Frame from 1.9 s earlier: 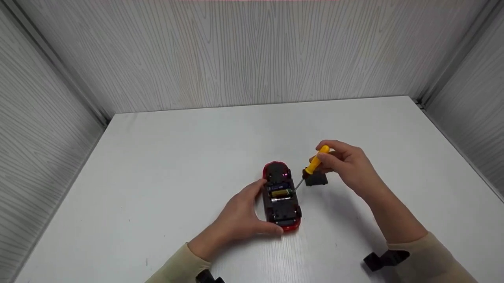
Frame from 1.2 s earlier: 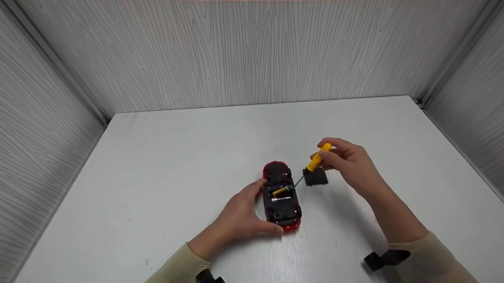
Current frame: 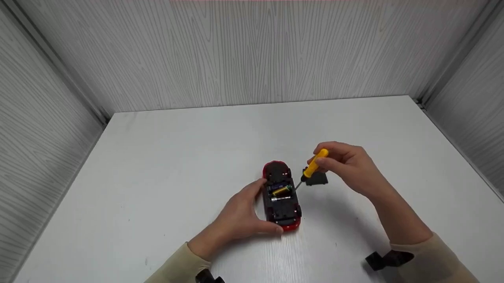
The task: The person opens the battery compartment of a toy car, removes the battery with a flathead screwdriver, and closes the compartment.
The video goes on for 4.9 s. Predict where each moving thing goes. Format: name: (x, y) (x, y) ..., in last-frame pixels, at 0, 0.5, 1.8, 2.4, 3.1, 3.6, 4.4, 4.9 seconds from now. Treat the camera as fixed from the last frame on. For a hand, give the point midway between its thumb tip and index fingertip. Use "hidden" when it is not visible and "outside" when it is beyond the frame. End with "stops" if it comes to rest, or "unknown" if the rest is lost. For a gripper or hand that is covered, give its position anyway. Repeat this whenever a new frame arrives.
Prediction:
yellow-handled screwdriver: (310, 171) (305, 176) (303, 182) (306, 179) (300, 181) (301, 180) (308, 175) (311, 173)
right hand: (311, 155) (305, 163) (300, 172) (305, 167) (296, 170) (297, 169) (308, 162) (313, 158)

